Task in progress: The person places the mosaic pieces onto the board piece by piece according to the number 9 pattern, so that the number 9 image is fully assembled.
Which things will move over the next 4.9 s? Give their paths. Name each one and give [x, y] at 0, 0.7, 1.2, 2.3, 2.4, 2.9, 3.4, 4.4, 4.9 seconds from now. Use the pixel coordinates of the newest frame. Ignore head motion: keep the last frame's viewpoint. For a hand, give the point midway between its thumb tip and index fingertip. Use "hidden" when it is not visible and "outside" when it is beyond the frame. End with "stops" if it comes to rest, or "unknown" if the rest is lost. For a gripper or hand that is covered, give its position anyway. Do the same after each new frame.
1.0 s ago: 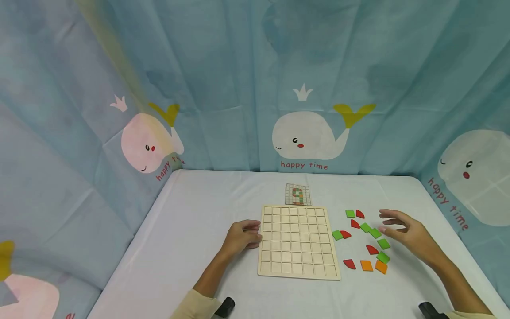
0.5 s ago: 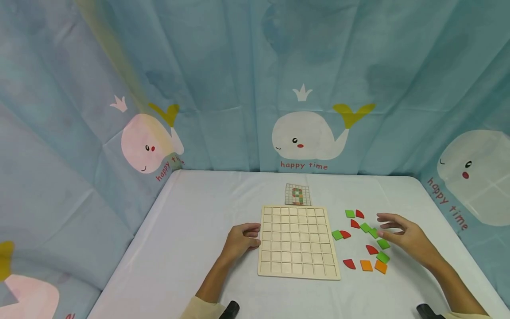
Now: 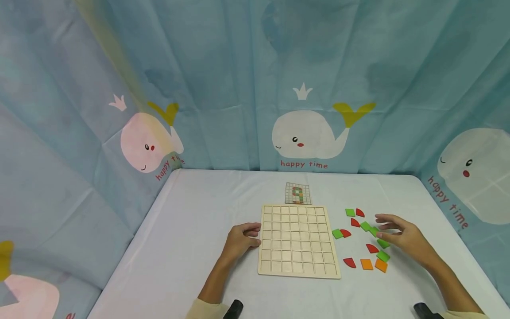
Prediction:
red quarter-circle tile: [372, 249] [372, 249] [371, 248] [363, 250] [362, 250] [357, 248] [358, 248] [358, 245] [352, 235]
right hand: [373, 226] [367, 234] [367, 237] [358, 247] [357, 247] [355, 251] [357, 254] [355, 251] [351, 241]

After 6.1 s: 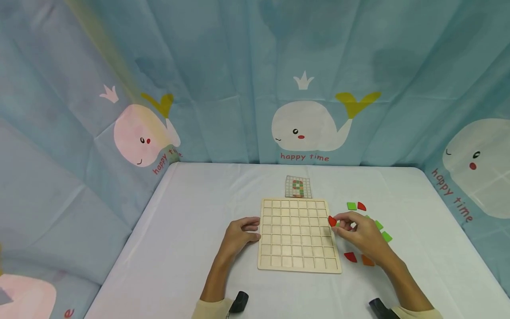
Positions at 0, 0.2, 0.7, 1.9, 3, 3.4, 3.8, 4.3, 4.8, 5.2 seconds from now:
red quarter-circle tile: [332, 222] [328, 220] [319, 219] [301, 215] [289, 213] [288, 212] stops
right hand: [331, 227] [327, 226] [317, 225] [297, 221] [284, 218] [283, 218] [282, 216] [281, 216] [281, 217] [277, 214]

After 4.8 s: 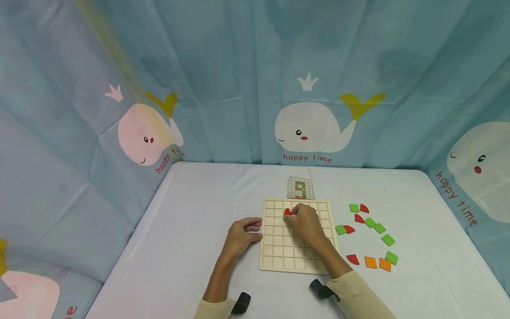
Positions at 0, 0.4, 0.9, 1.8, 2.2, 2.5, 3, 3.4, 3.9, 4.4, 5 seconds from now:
right hand: [284, 218] [279, 214] [281, 216] [282, 215] [287, 214] [296, 212] [316, 214] [338, 218] [365, 225] [390, 236] [398, 251]

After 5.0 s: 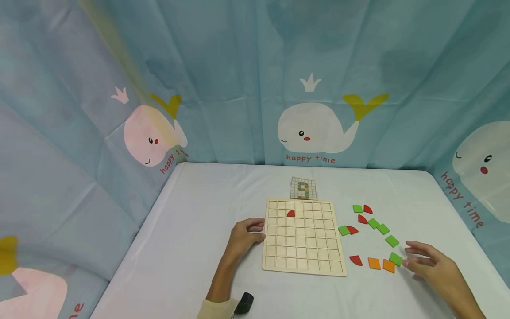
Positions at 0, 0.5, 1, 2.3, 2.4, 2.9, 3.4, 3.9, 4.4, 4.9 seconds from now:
green square tile: [396, 260] [396, 260] [396, 259] [397, 256] [397, 256] [389, 248] [368, 237] [351, 231] [338, 224] [326, 219]
right hand: [402, 253] [398, 258] [397, 261] [398, 253] [398, 251] [388, 244] [367, 235] [350, 228] [337, 221] [324, 215]

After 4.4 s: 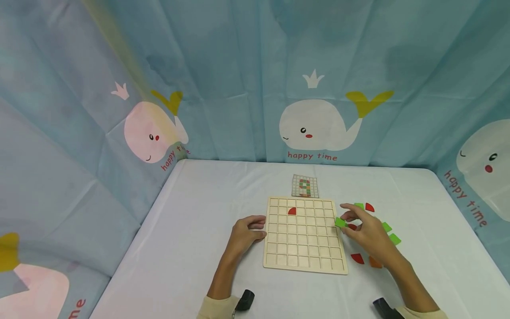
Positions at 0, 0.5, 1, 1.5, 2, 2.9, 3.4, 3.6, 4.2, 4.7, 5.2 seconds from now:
green square tile: [340, 222] [328, 217] [317, 210] [307, 209] [303, 212] stops
right hand: [338, 219] [325, 213] [313, 205] [304, 204] [298, 207] [295, 208] [303, 206] [308, 207] [323, 211] [340, 214] [353, 219]

